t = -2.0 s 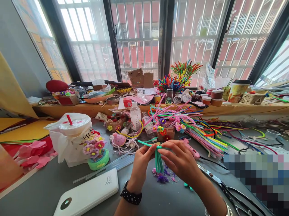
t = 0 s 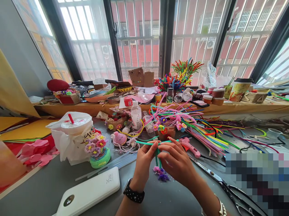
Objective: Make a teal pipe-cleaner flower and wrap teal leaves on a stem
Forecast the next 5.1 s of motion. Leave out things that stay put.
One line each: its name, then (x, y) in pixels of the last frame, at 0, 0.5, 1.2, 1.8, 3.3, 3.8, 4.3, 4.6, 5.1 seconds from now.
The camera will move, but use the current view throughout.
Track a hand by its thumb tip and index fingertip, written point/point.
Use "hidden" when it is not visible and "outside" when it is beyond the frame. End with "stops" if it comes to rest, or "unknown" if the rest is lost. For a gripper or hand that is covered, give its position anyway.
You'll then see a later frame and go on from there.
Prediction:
teal pipe-cleaner stem with leaf strands: (158, 148) (160, 146) (167, 150) (161, 149) (161, 145) (160, 143) (164, 146) (165, 148) (166, 149)
left hand: (157, 144)/(159, 142) (162, 148)/(162, 139) (168, 152)/(170, 150) (163, 149)/(162, 145) (163, 147)/(166, 143) (163, 147)/(165, 145) (160, 145)/(153, 132) (164, 147)/(165, 144) (164, 148)/(164, 145)
right hand: (163, 156)/(159, 159) (166, 154)/(161, 156) (172, 145)/(172, 144) (167, 156)/(163, 158) (163, 152)/(163, 157) (169, 148)/(167, 148) (171, 147)/(169, 149) (168, 148)/(166, 152) (169, 148)/(165, 147)

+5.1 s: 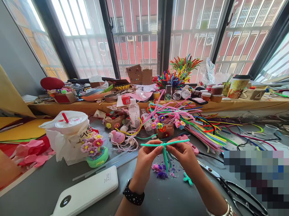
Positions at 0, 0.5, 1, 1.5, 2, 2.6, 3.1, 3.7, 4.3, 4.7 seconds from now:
teal pipe-cleaner stem with leaf strands: (164, 148) (164, 147) (165, 147) (163, 147) (163, 149) (164, 149) (163, 149) (167, 146) stops
left hand: (162, 146)/(162, 143) (165, 147)/(163, 143) (165, 149)/(165, 143) (165, 148)/(166, 142) (164, 147)/(163, 147) (167, 151)/(168, 149) (168, 150)/(169, 149) (172, 155)/(174, 165) (176, 154)/(175, 166) (173, 155)/(174, 163)
right hand: (167, 147)/(163, 145) (167, 146)/(165, 145) (167, 147)/(165, 147) (167, 149)/(164, 148) (168, 146)/(168, 149) (171, 144)/(171, 147) (166, 148)/(164, 148) (166, 147)/(164, 151) (171, 142)/(170, 147) (170, 143)/(168, 147)

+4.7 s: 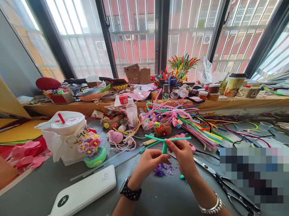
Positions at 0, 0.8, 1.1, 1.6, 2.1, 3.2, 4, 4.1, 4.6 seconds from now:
teal pipe-cleaner stem with leaf strands: (165, 144) (157, 148) (129, 138) (127, 139) (144, 142) (159, 149) stops
short teal pipe cleaner: (150, 146) (150, 146) (150, 146) (144, 149) (154, 149) (163, 143) stops
left hand: (170, 154)/(171, 161) (162, 146)/(163, 145) (133, 138)/(132, 135) (128, 136)/(128, 132) (145, 140)/(145, 136) (164, 151)/(165, 144) (161, 149)/(161, 144) stops
right hand: (166, 142)/(165, 145) (163, 144)/(161, 148) (158, 147)/(158, 148) (148, 146)/(146, 149) (158, 144)/(159, 145) (164, 141)/(164, 141) (162, 142)/(162, 142) stops

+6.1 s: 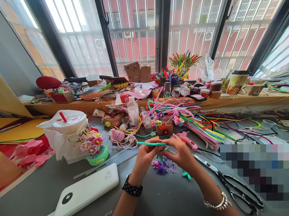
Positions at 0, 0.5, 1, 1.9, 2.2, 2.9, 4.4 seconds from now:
teal pipe-cleaner stem with leaf strands: (158, 146) (159, 146) (160, 147) (161, 146) (161, 145) (163, 145) (157, 152)
left hand: (162, 147)/(161, 142) (162, 146)/(164, 142) (161, 146)/(163, 142) (163, 149)/(167, 145) (162, 149)/(165, 149) (163, 150)/(163, 158) (160, 145)/(164, 144)
right hand: (160, 152)/(158, 144) (160, 151)/(158, 147) (161, 150)/(156, 147) (164, 148)/(163, 153) (164, 148)/(163, 152) (166, 143)/(166, 148) (163, 153)/(157, 152)

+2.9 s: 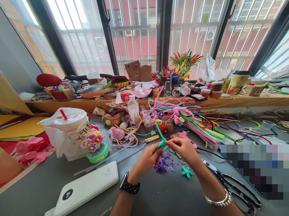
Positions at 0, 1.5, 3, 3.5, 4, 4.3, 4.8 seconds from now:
teal pipe-cleaner stem with leaf strands: (163, 144) (157, 151) (153, 144) stops
left hand: (163, 148)/(163, 156) (160, 143)/(163, 143) (154, 140)/(154, 137) (152, 139)/(153, 135) stops
right hand: (166, 141)/(165, 146) (163, 151)/(157, 151) (162, 147)/(162, 148) (161, 150)/(158, 147) (162, 149)/(157, 151) (162, 152)/(156, 151) (159, 155)/(154, 153)

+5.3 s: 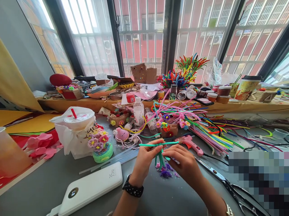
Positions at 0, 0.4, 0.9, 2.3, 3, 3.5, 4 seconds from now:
teal pipe-cleaner stem with leaf strands: (160, 148) (165, 151) (165, 152) (166, 150) (167, 151) (161, 149) (161, 149)
left hand: (164, 147)/(163, 141) (169, 151)/(171, 144) (171, 152)/(173, 154) (169, 151)/(169, 147) (169, 150)/(169, 149) (163, 145)/(163, 143) (163, 145)/(164, 144)
right hand: (168, 156)/(163, 157) (172, 152)/(170, 154) (166, 145)/(168, 148) (174, 148)/(171, 146) (174, 146)/(172, 145) (167, 160)/(166, 161) (168, 156)/(168, 155)

